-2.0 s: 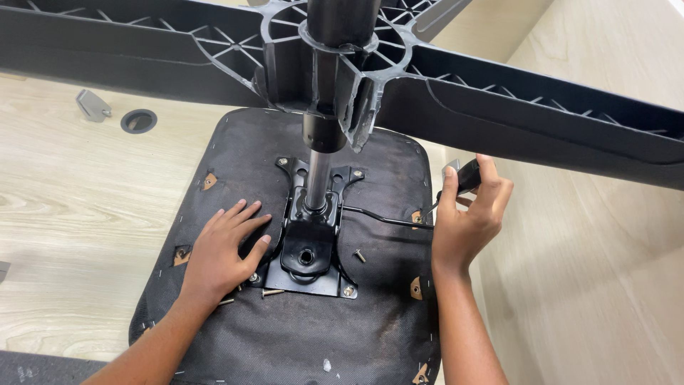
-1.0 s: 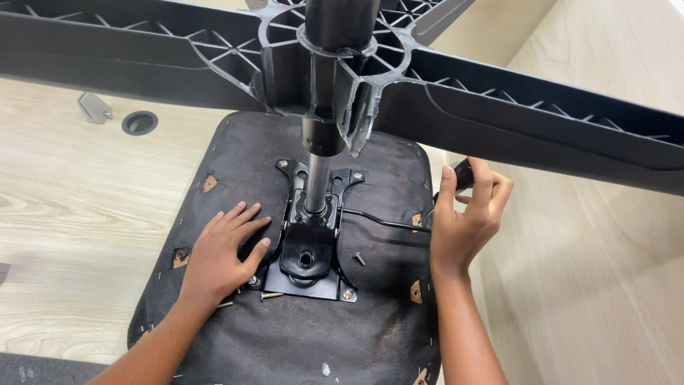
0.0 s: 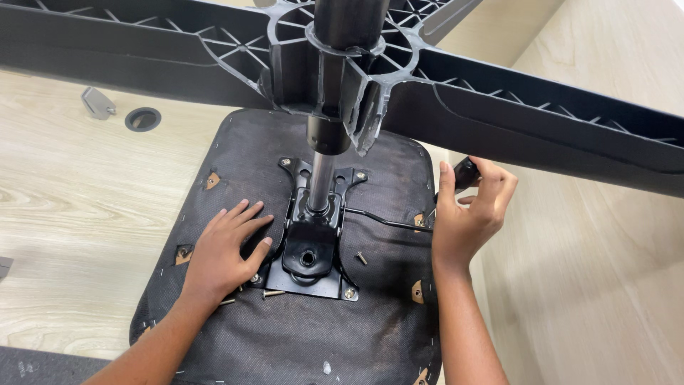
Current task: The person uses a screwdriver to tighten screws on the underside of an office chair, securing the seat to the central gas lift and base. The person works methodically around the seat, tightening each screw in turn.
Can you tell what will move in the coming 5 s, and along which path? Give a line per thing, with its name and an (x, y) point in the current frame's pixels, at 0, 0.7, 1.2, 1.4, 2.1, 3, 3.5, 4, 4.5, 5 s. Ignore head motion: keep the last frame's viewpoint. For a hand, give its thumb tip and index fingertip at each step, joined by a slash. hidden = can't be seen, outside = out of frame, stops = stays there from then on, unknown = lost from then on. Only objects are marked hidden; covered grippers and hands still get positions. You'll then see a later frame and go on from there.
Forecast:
black-handled screwdriver: (445, 194) (444, 191) (424, 191) (426, 182) (395, 263) (459, 282) (470, 289) (476, 293) stops
short silver screw: (361, 258) (361, 258) (361, 258) (361, 258) hidden hidden (416, 288) stops
right hand: (447, 166)/(467, 158) (452, 165)/(470, 155) (444, 164)/(433, 149) (421, 157)/(425, 134) (352, 255)/(363, 246) (408, 278)/(414, 274) (417, 291)/(423, 285) (424, 302)/(426, 291) (429, 303)/(438, 287) (428, 292)/(424, 297)

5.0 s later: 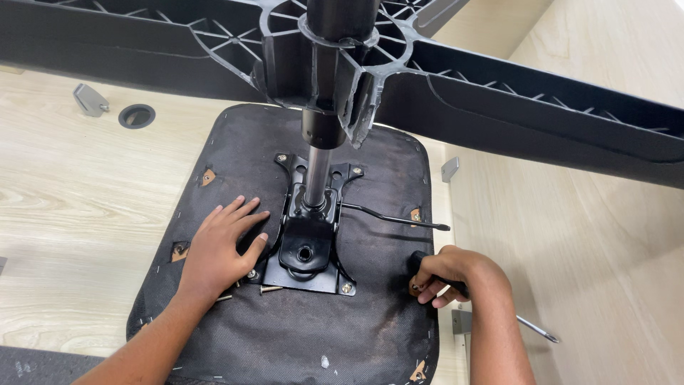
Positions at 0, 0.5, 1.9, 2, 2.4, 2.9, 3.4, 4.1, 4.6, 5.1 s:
black-handled screwdriver: (470, 292) (471, 293) (364, 275) (361, 276) (361, 276) (361, 276) (361, 276) (361, 276) (361, 276) (355, 274)
right hand: (425, 287)/(420, 293) (421, 287)/(420, 294) (347, 246)/(381, 241) (345, 243)/(380, 246) (407, 260)/(429, 251) (409, 295)/(418, 291) (409, 282)/(421, 302) (408, 282)/(426, 291) (368, 238)/(392, 257) (331, 252)/(366, 238)

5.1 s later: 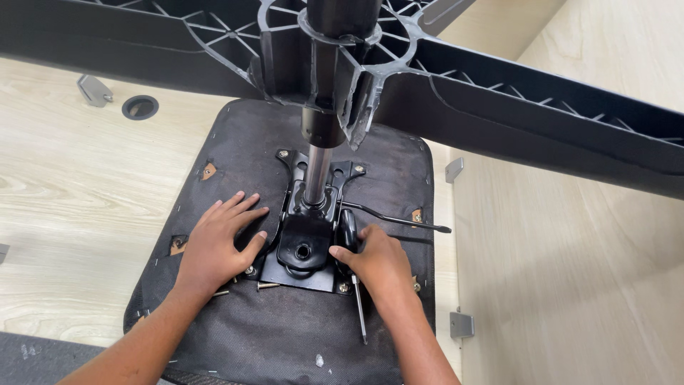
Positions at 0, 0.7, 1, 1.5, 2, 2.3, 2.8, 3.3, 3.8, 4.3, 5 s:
black-handled screwdriver: (354, 273) (355, 271) (355, 271) (359, 271) (390, 275) (419, 242) (459, 257) (461, 265) (463, 273) (461, 278) (457, 277)
left hand: (263, 233)/(264, 209) (263, 233)/(264, 208) (264, 234)/(263, 208) (264, 233)/(264, 211) (285, 247)/(283, 248) (369, 283)/(368, 276) (419, 305)/(416, 280) (425, 293)/(415, 282) stops
right hand: (331, 250)/(366, 237) (343, 252)/(355, 250) (345, 249)/(357, 248) (347, 247)/(356, 249) (377, 256)/(386, 247) (413, 226)/(426, 214) (466, 243)/(492, 223) (466, 253)/(492, 236) (462, 254)/(496, 252) (459, 255)/(498, 257) (452, 254)/(491, 265)

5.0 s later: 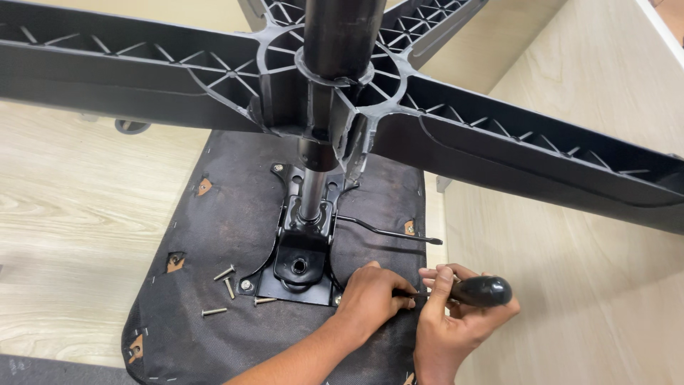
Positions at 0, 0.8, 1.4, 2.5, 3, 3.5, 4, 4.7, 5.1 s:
right hand: (443, 270)/(480, 280) (437, 269)/(480, 276) (468, 273)/(508, 266) (495, 279)/(496, 260) (482, 280)/(491, 257) (470, 266)/(485, 255) (489, 281)/(496, 257) (483, 276)/(488, 253) (474, 272)/(483, 250)

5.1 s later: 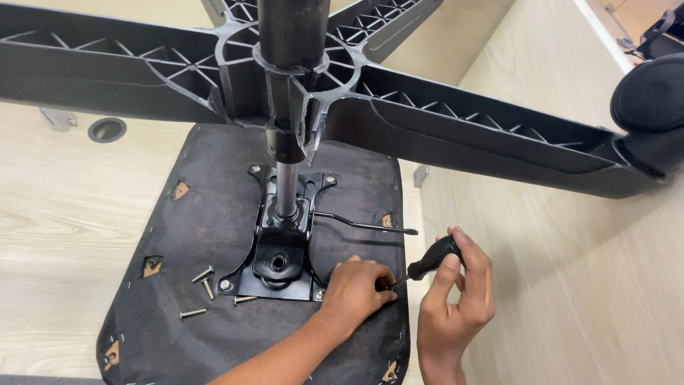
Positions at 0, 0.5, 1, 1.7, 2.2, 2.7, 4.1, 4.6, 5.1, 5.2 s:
left hand: (394, 298)/(389, 287) (394, 297)/(389, 286) (394, 297)/(389, 286) (393, 297)/(389, 285) (392, 298)/(387, 286) (391, 302)/(387, 286) (388, 316)/(385, 251) (388, 317)/(385, 255) stops
right hand: (447, 254)/(454, 232) (436, 240)/(450, 227) (438, 246)/(451, 231) (441, 250)/(452, 229) (454, 253)/(459, 231) (440, 237)/(450, 223) (449, 249)/(456, 230) (457, 256)/(459, 235) (454, 252)/(456, 236) (448, 247)/(453, 235)

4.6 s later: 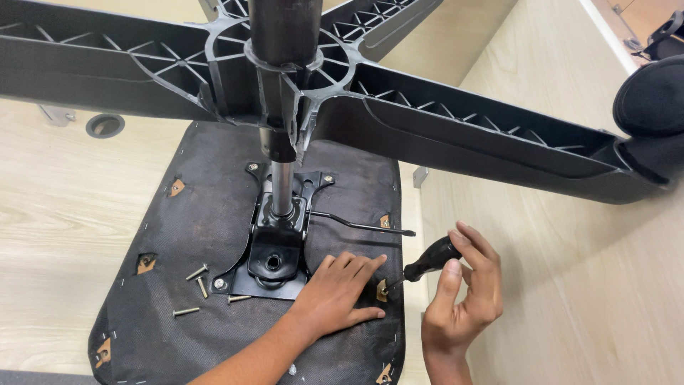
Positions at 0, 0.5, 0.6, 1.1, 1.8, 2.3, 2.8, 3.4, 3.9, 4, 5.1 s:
left hand: (383, 318)/(381, 256) (383, 317)/(380, 258) (383, 318)/(380, 259) (381, 320)/(380, 270) stops
right hand: (452, 258)/(454, 237) (449, 254)/(450, 237) (443, 248)/(448, 237) (442, 253)/(448, 241) (446, 260)/(456, 245) (437, 254)/(444, 241) (433, 256)/(442, 241) (437, 255)/(439, 238) (430, 253)/(438, 239) (435, 256)/(440, 240) (436, 258)/(442, 243)

